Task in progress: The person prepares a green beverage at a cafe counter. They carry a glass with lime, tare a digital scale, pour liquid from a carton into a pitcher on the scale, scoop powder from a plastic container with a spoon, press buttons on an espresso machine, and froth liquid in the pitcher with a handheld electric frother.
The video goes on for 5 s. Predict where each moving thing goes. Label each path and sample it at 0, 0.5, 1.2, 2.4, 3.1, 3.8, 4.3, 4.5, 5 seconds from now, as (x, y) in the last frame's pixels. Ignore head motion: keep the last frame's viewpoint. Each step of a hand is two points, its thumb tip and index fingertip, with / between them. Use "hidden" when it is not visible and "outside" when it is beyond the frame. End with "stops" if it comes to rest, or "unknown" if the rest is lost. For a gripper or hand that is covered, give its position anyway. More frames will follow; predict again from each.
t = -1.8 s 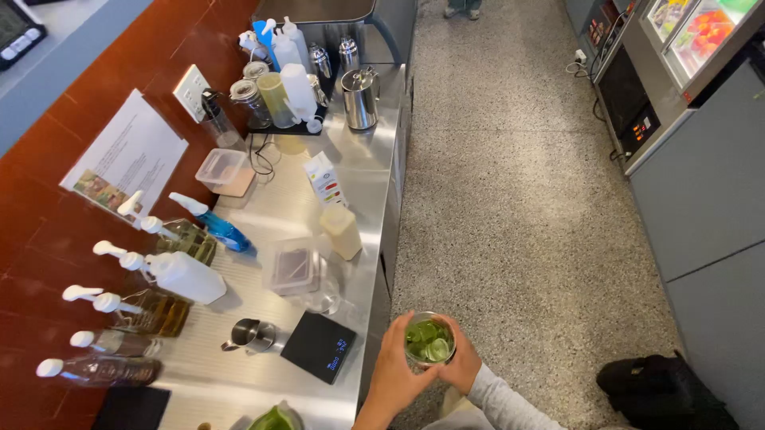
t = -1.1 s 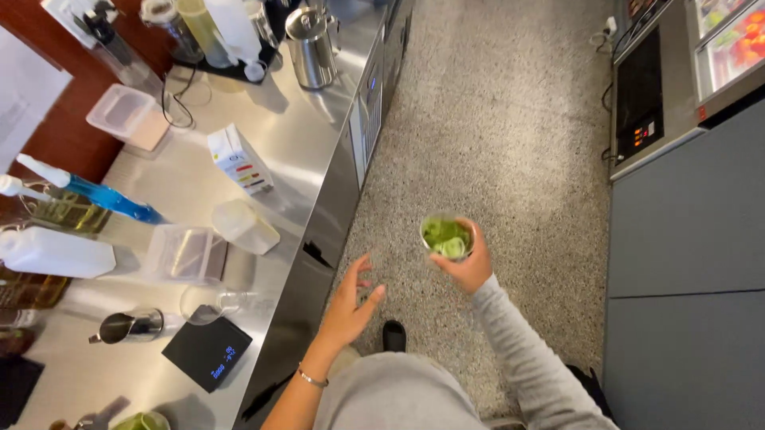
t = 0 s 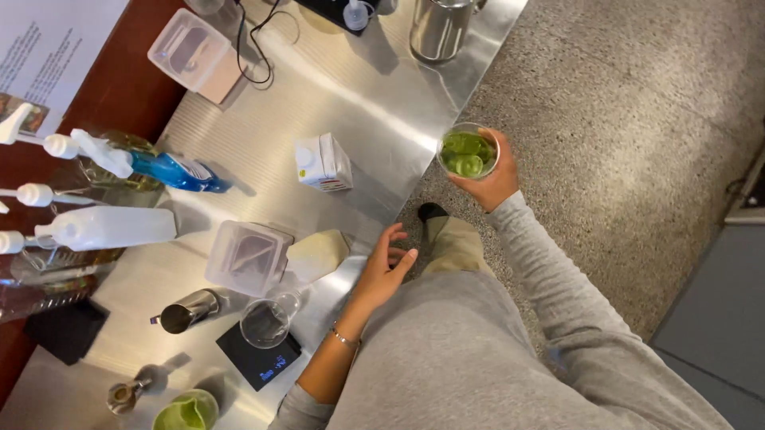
plastic cup of iced green drink: (467, 153) (425, 63) (413, 67) stops
black digital scale: (258, 349) (258, 349) (258, 349) (258, 349) (271, 333) stops
clear plastic cup: (268, 320) (268, 320) (268, 320) (244, 381) (271, 329) (249, 357) stops
left hand: (414, 253)/(400, 225) (425, 203)/(392, 199) (420, 340)/(398, 334) (296, 392)/(282, 390) (296, 362)/(258, 370) (293, 375)/(247, 379) (253, 412)/(221, 420) (253, 391)/(238, 386) (357, 264)/(321, 256)
right hand: (449, 177)/(482, 130) (417, 94)/(430, 42) (388, 273)/(379, 271) (283, 360)/(252, 355) (279, 295)/(282, 298) (319, 343)/(285, 342) (287, 330)/(272, 332) (284, 203)/(274, 188) (318, 177)/(317, 129)

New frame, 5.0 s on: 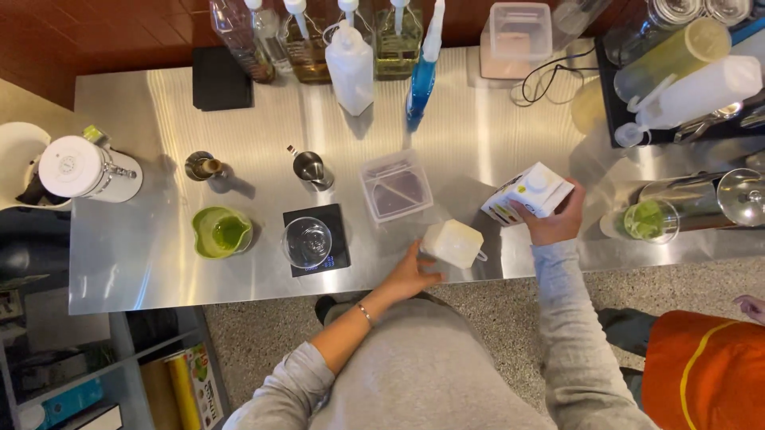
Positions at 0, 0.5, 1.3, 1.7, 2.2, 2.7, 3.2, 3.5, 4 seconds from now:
Oatside oat milk carton: (528, 196) (499, 226) (347, 305) (351, 307) (354, 294) (355, 268) (327, 265) (329, 253) (330, 243)
white carton screw cap: (538, 180) (560, 187) hidden hidden (304, 297) (200, 286) (200, 286) (194, 284) (191, 287)
left hand: (442, 278)/(416, 238) (352, 269)/(355, 251) (314, 335)/(312, 308) (305, 342)/(317, 315) (301, 303)/(311, 287) (170, 292)/(193, 276) (174, 292)/(196, 275) (170, 289)/(191, 274) (169, 292)/(189, 278)
right hand: (513, 203)/(561, 180) (530, 248)/(581, 152) (340, 342)/(354, 272) (344, 339)/(362, 268) (350, 328)/(371, 263) (348, 292)/(386, 231) (322, 275)/(328, 218) (325, 265)/(327, 209) (324, 258)/(322, 200)

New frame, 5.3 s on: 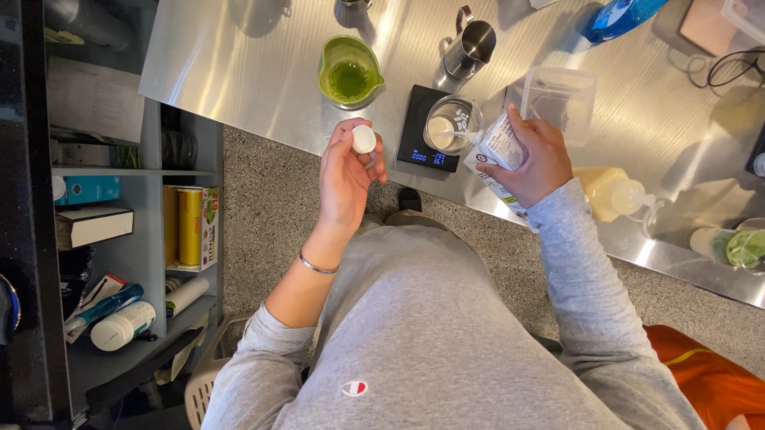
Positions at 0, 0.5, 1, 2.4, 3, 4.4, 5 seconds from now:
Oatside oat milk carton: (502, 158) (502, 158) (501, 158) (476, 190) (394, 210) (349, 218) (253, 93)
white carton screw cap: (363, 139) (363, 138) (363, 137) (442, 183) hidden (335, 205) (245, 90)
left hand: (346, 134)/(366, 128) (346, 133)/(365, 127) (347, 133)/(366, 127) (445, 197)/(443, 174) (384, 205)/(360, 211) (319, 247)/(306, 193) (283, 115)/(228, 67)
right hand: (478, 175)/(512, 109) (478, 176)/(510, 107) (478, 176)/(508, 107) (464, 222)/(507, 157) (390, 237)/(409, 178) (353, 243)/(360, 169) (367, 220)/(364, 196)

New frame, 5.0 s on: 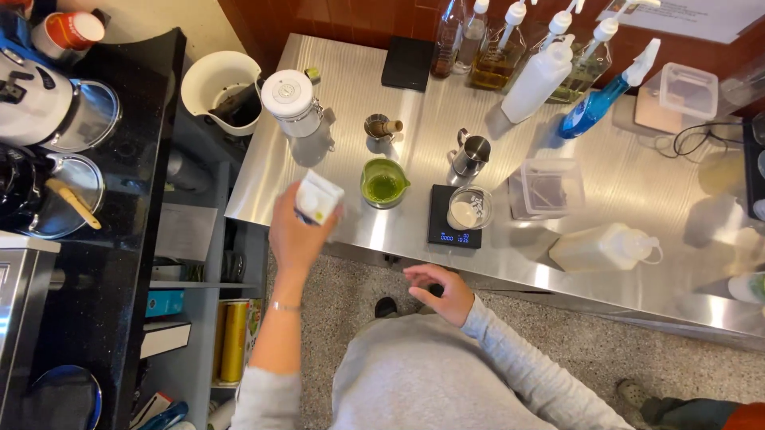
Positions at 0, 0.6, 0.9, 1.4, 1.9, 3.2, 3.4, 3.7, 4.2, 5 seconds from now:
clear plastic cup: (469, 209) (469, 209) (469, 209) (469, 209) (469, 209) (410, 151) (416, 155) stops
Oatside oat milk carton: (317, 199) (303, 189) stops
white carton screw cap: (311, 198) (297, 189) (291, 185) stops
small steel pitcher: (471, 155) (471, 155) (471, 155) (471, 155) (471, 155) (458, 211) (457, 210) (462, 215) stops
left hand: (340, 212)/(301, 184) (296, 214)/(303, 177) (355, 202)/(410, 193) (388, 186)/(435, 183) (435, 204)/(416, 190) (404, 164)/(392, 153) (407, 175)/(381, 165) (406, 241)/(393, 226) (487, 278)/(483, 264) (554, 257)/(551, 243)
right hand: (413, 293)/(407, 272) (396, 306)/(386, 289) (365, 327)/(342, 308) (389, 308)/(378, 301) (487, 204)/(483, 210) (455, 234)/(452, 195) (454, 237)/(460, 191) (469, 276)/(465, 242) (547, 288)/(561, 289) (568, 283)/(584, 245)

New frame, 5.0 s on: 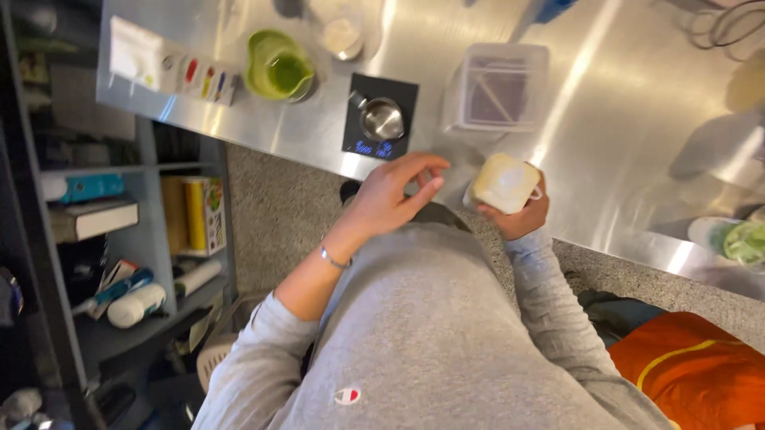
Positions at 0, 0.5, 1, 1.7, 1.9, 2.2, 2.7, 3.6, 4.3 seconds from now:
squeeze bottle of cream-colored liquid: (504, 184) (573, 160) (443, 171) (417, 138) stops
left hand: (438, 179)/(441, 161) (488, 178)/(492, 148) (430, 137)/(413, 120) (379, 87)/(354, 91) (376, 81)/(356, 91) (374, 85)/(354, 91) (370, 90)/(340, 88) (363, 75)/(344, 82) (363, 73)/(356, 65)
right hand: (477, 208)/(514, 162) (538, 171)/(596, 139) (435, 194)/(454, 137) (407, 158)/(441, 115) (402, 159)/(434, 115) (403, 157)/(435, 113) (400, 154)/(433, 114) stops

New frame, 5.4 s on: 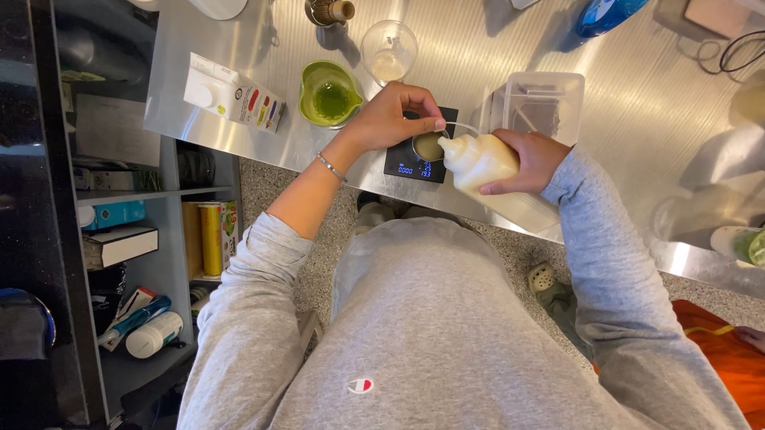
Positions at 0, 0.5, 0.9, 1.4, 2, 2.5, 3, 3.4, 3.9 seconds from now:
squeeze bottle of cream-colored liquid: (497, 177) (502, 183) (499, 180) (496, 175) (540, 191) (698, 162) (698, 149) stops
clear plastic container of brown powder: (538, 111) (538, 111) (538, 111) (538, 111) (538, 111) (555, 112) (559, 128) (554, 127) (563, 134)
translucent square container lid: (543, 109) (543, 109) (543, 109) (543, 109) (543, 109) (556, 109) (559, 125) (555, 123) (571, 101)
left hand: (441, 127)/(437, 126) (444, 126)/(437, 126) (444, 124)/(441, 126) (446, 130)/(445, 131) (504, 163)/(510, 139) (528, 163)/(565, 98) (542, 168)/(569, 98) (541, 171)/(564, 101) (566, 134)/(553, 99)
right hand: (484, 196)/(486, 153) (483, 192)/(496, 154) (487, 194)/(492, 155) (490, 195)/(487, 155) (522, 217)/(535, 170) (656, 165)/(712, 158) (590, 170)/(572, 151) (590, 168)/(583, 141) (601, 157)/(604, 141)

